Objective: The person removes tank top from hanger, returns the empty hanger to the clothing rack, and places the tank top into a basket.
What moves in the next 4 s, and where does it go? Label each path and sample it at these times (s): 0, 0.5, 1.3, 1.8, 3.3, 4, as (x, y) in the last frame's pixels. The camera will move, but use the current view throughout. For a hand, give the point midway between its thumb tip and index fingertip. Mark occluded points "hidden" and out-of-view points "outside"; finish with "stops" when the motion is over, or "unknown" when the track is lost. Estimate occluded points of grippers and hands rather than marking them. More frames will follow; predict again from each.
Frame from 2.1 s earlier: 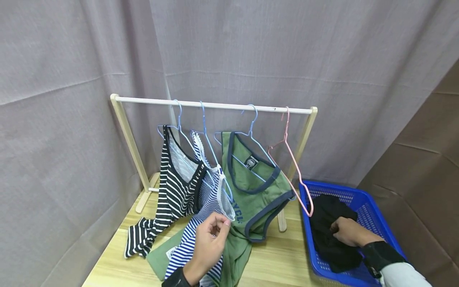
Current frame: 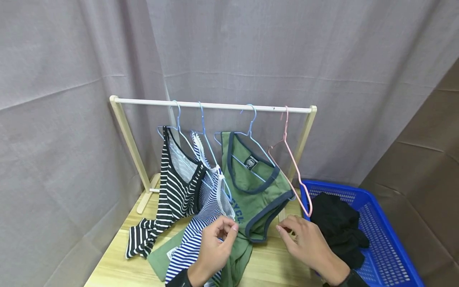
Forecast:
left hand: (245, 226) (249, 222) (260, 161) (265, 149) (266, 151) unknown

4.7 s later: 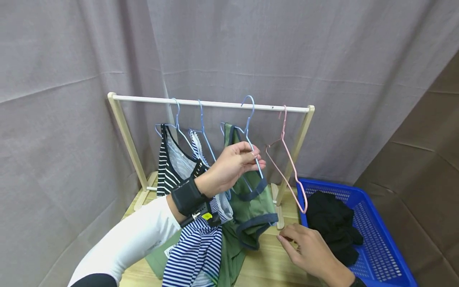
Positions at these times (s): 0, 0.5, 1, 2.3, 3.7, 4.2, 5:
green tank top with navy trim: (247, 209) (250, 225) (249, 233) (249, 234) (250, 233) stops
light blue wire hanger: (248, 150) (254, 172) (254, 183) (255, 182) (255, 182) (255, 180) (256, 175)
left hand: (265, 155) (272, 179) (273, 190) (274, 188) (275, 189) (275, 186) (276, 180)
right hand: (286, 239) (289, 239) (288, 239) (282, 226) (283, 229) (285, 233) (288, 236)

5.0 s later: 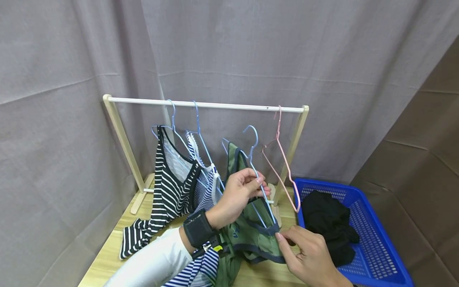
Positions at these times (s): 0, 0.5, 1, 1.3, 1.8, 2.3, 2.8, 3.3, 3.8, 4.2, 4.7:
green tank top with navy trim: (248, 233) (247, 230) (246, 228) (246, 228) (245, 230) (242, 235) (239, 235) (239, 235) (237, 238) stops
light blue wire hanger: (252, 175) (250, 173) (249, 171) (249, 171) (250, 176) (252, 189) (250, 190) (250, 191) (250, 192) stops
left hand: (271, 180) (269, 175) (267, 172) (267, 170) (268, 175) (270, 188) (268, 190) (268, 191) (268, 192) stops
right hand: (284, 236) (286, 242) (286, 248) (285, 250) (281, 243) (270, 231) (266, 230) (265, 232) (265, 220) (264, 193) (260, 195)

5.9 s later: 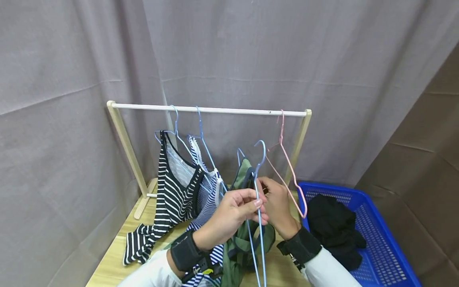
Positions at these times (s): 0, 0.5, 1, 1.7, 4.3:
left hand: (271, 203) (275, 209) (276, 211) (275, 212) (272, 196)
right hand: (264, 182) (261, 175) (261, 172) (268, 180) (261, 233)

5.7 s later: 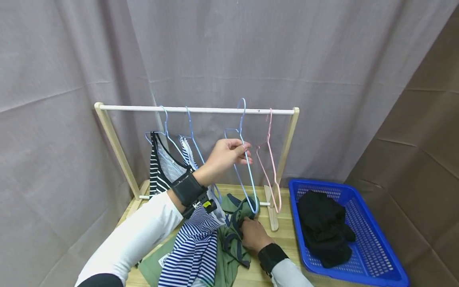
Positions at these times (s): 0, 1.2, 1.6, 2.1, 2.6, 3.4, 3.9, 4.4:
green tank top with navy trim: (232, 237) (232, 237) (233, 237) (233, 238) (237, 223) (244, 230) (258, 223) (286, 207)
light blue wire hanger: (242, 155) (244, 162) (249, 162) stops
left hand: (258, 148) (256, 152) (251, 151) (248, 201) (258, 245) (251, 239) (244, 240) (238, 241)
right hand: (252, 236) (253, 236) (254, 237) (254, 237) (252, 233) (268, 219) (309, 172) (344, 135)

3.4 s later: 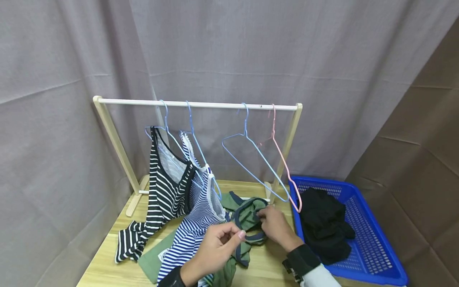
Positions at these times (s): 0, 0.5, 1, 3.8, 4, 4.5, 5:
green tank top with navy trim: (244, 227) (258, 220) (287, 205) hidden (354, 201) (340, 233) (335, 229)
left hand: (251, 237) (244, 238) (238, 239) (231, 236) stops
right hand: (268, 216) (311, 170) (348, 132) unknown

